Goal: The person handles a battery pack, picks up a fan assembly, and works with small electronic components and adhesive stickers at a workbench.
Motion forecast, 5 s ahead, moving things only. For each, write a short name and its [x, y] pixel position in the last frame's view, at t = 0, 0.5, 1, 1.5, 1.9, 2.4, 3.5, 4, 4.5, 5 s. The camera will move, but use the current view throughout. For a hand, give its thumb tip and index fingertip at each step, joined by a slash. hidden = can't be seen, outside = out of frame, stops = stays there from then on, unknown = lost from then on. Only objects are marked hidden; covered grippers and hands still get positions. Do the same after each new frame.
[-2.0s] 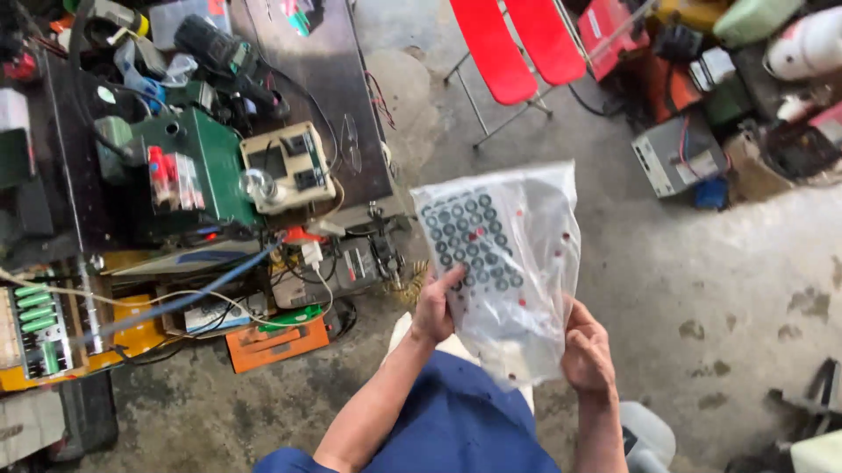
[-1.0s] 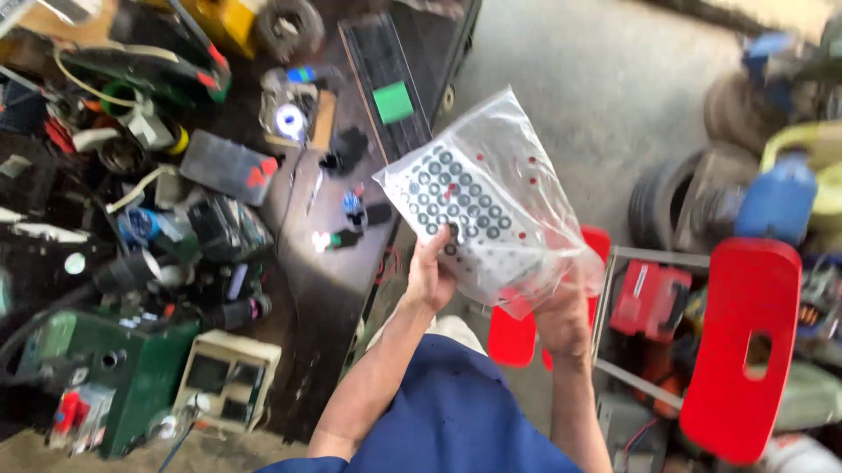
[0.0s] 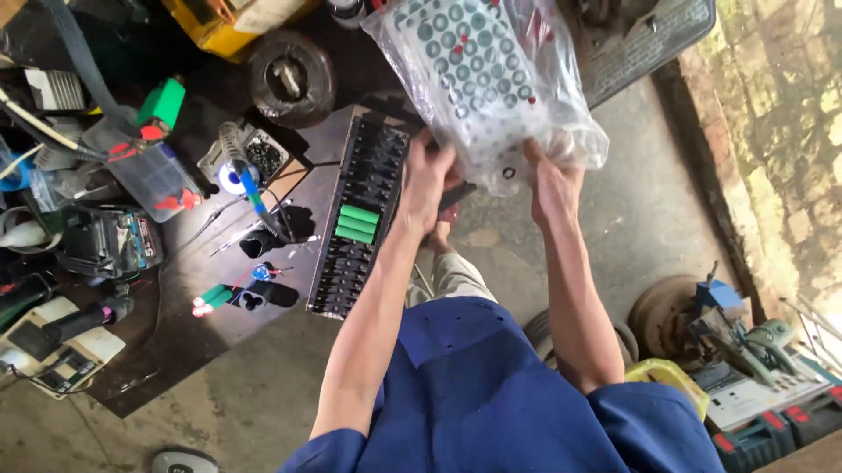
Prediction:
clear plastic bag of sticker sheets: [487, 81] [488, 86] [484, 75] [480, 79] [495, 81] [480, 103] [499, 100] [496, 92] [494, 90] [495, 98]
left hand: [454, 139]/[435, 124] [486, 212]/[453, 184] [486, 167]/[485, 154] [473, 164]/[469, 155] [475, 169]/[474, 168] [452, 165]/[449, 161] [470, 99]/[448, 136] [493, 160]/[496, 151] [506, 171]/[512, 165] [509, 188]/[512, 181]
right hand: [526, 137]/[539, 129] [554, 193]/[554, 192] [518, 167]/[542, 134] [545, 135]/[554, 148] [535, 119]/[562, 93] [501, 75]/[502, 84] [541, 90]/[537, 97] [552, 114]/[536, 124] [561, 139]/[562, 119] [547, 147]/[553, 132]

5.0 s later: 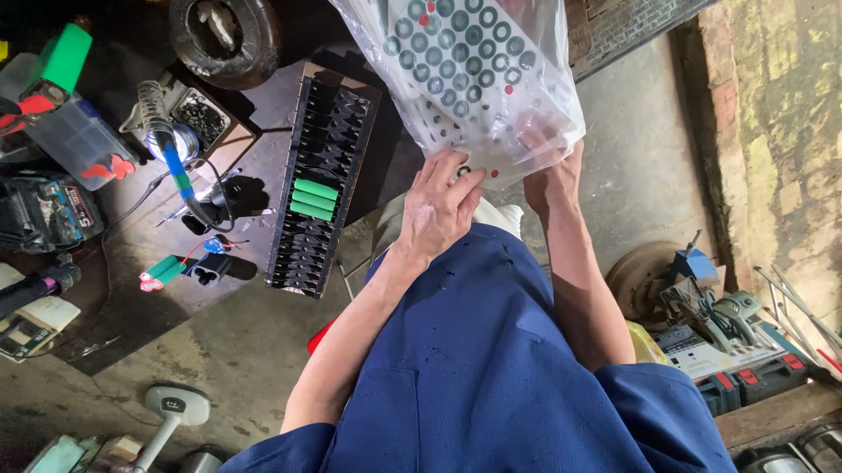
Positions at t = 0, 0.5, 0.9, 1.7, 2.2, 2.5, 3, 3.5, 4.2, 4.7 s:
clear plastic bag of sticker sheets: [471, 72] [473, 85] [470, 95] [470, 98] [470, 98] [470, 98] [472, 106] [480, 109] [455, 127] [457, 130]
white sheet of green ring stickers: hidden [499, 174] [493, 175] [501, 186] [537, 230] [490, 233] [404, 222] [431, 225] [431, 232] [465, 232]
left hand: [478, 183]/[482, 175] [439, 118]/[447, 113] [441, 133]/[446, 125] [489, 193]/[501, 185] [504, 247]/[479, 234] [471, 235]/[485, 243] [391, 235]/[405, 220] [418, 230]/[439, 225] [420, 238]/[435, 226] [449, 236]/[465, 228]
right hand: [527, 134]/[536, 115] [494, 205]/[498, 193] [486, 207]/[491, 190] [538, 195]/[539, 192] [580, 256]/[581, 248] [529, 225]/[525, 212] [504, 121]/[500, 108] [547, 119]/[553, 142] [516, 100]/[512, 75] [528, 99]/[519, 106]

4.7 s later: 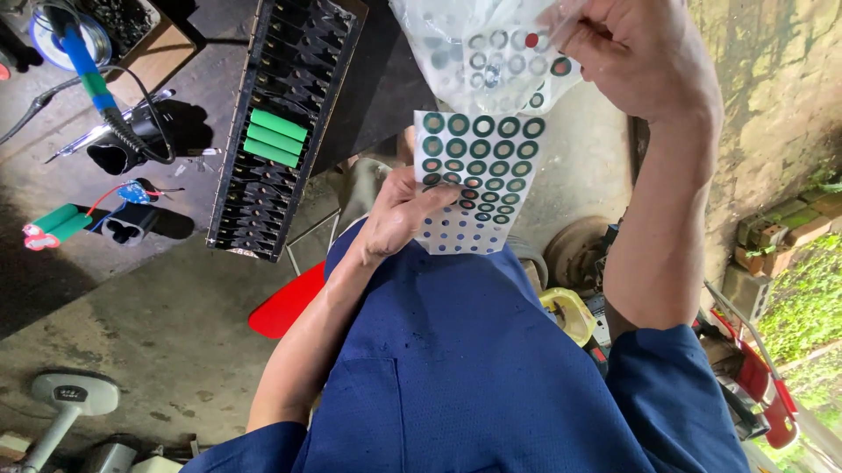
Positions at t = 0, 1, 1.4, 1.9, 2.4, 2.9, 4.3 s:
clear plastic bag of sticker sheets: [487, 46] [479, 16] [482, 14] [480, 14] [483, 41] [491, 7] [491, 7]
white sheet of green ring stickers: [474, 179] [464, 127] [466, 125] [463, 119] [516, 176] [507, 168] [529, 146]
white dotted sheet of ring stickers: [520, 59] [547, 46] [547, 45] [545, 44] [538, 53] [582, 57] [574, 243]
left hand: [457, 183]/[473, 174] [449, 135]/[455, 122] [449, 132]/[455, 123] [450, 131]/[455, 111] [488, 177]/[510, 150] [481, 166]/[488, 161] [497, 87]/[493, 99]
right hand: [559, 24]/[545, 33] [565, 7]/[550, 6] [564, 10]/[551, 12] [562, 12]/[550, 10] [576, 28]/[572, 18] [643, 63]/[654, 56] [606, 212]/[610, 201]

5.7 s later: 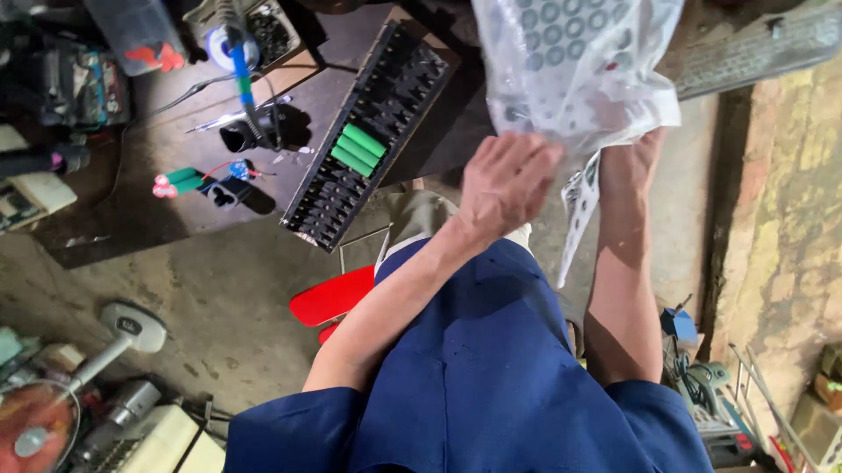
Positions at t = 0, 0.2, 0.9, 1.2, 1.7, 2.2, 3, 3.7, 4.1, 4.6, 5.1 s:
clear plastic bag of sticker sheets: [579, 63] [579, 52] [531, 103] stops
white dotted sheet of ring stickers: [579, 210] [555, 195] [383, 158] [377, 165] [454, 72] [429, 67] [430, 84] stops
left hand: [545, 162]/[562, 148] [530, 191]/[530, 159] [368, 170]/[363, 193] [372, 175]/[390, 176] [305, 236]/[319, 224] [251, 239]/[252, 233] [317, 220]/[319, 215] [376, 160]/[344, 127] [397, 156]/[344, 112] [392, 147]/[349, 110] [385, 147]/[330, 106]
right hand: [598, 100]/[607, 88] [613, 94]/[640, 69] [494, 186]/[465, 167] [438, 240]/[457, 210] [457, 132]/[488, 133] [449, 142]/[470, 128] [390, 178]/[393, 173] [395, 161]/[402, 157] [385, 162]/[394, 156] [384, 168]/[395, 158] [387, 182]/[376, 141]

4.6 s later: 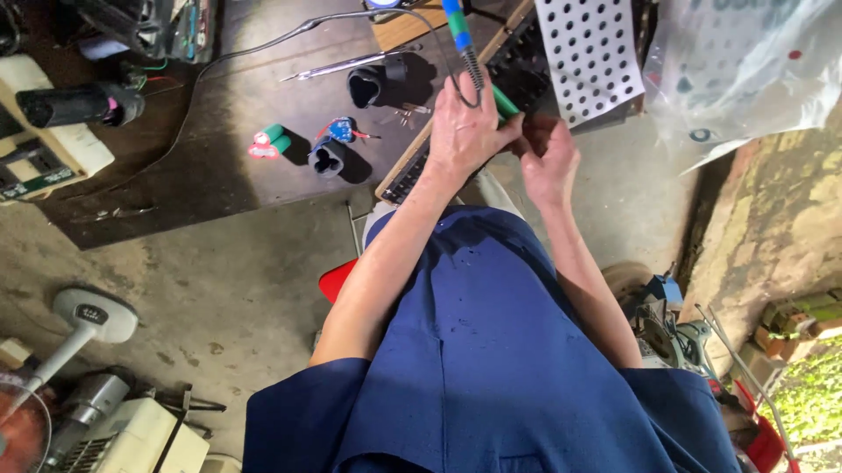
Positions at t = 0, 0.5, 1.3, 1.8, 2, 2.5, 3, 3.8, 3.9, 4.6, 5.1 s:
green battery cell: [503, 100] [506, 99] [430, 162] [347, 171] [344, 174] [342, 174] [353, 169] [348, 163] stops
black three-cell battery casing: [326, 159] [326, 159] [326, 159] [348, 176] [347, 174] [351, 174] [353, 173] [350, 165] stops
left hand: [525, 111]/[483, 66] [525, 110]/[481, 59] [353, 178]/[292, 155] [358, 181]/[333, 157] [355, 182]/[334, 157] [355, 183]/[333, 158] [358, 181]/[334, 157] [353, 187]/[310, 164] [362, 202]/[338, 193] [512, 123]/[471, 80] [490, 113]/[467, 80]
right hand: [517, 133]/[528, 123] [525, 150]/[529, 103] [434, 169]/[440, 151] [341, 177]/[343, 163] [342, 182]/[336, 170] [336, 184]/[329, 174] [339, 184]/[351, 175] [448, 161]/[453, 150] [497, 152]/[500, 144] [505, 135]/[512, 138] [518, 150]/[515, 139]

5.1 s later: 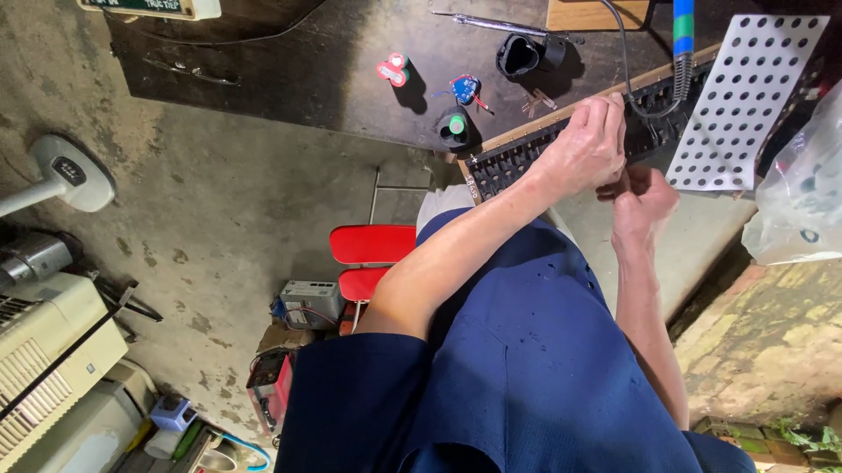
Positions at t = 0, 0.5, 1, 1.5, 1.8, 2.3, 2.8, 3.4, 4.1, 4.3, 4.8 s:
green battery cell: [613, 139] [614, 140] [626, 153] [558, 169] [535, 168] [510, 156] [481, 163] [465, 149] [442, 141] [437, 132] [442, 131]
teal three-cell battery pack with red ends: [393, 71] [393, 71] [393, 71] [414, 123] [424, 144] [426, 141] [392, 116] [388, 98] stops
left hand: [620, 136]/[614, 95] [626, 154]/[609, 99] [397, 119]/[351, 82] [422, 137]/[414, 98] [416, 150]/[431, 109] [437, 152]/[415, 130] [409, 125]/[388, 96] [388, 124]/[364, 76] [435, 152]/[419, 106] [438, 148]/[432, 107] [442, 153]/[429, 132]
right hand: [614, 184]/[615, 172] [626, 142]/[619, 161] [624, 167]/[633, 173] [566, 184]/[567, 162] [540, 185]/[539, 156] [513, 177]/[514, 150] [463, 182]/[488, 143] [446, 152]/[456, 131] [434, 142]/[439, 127] [432, 138]/[436, 133] [598, 151]/[604, 146]

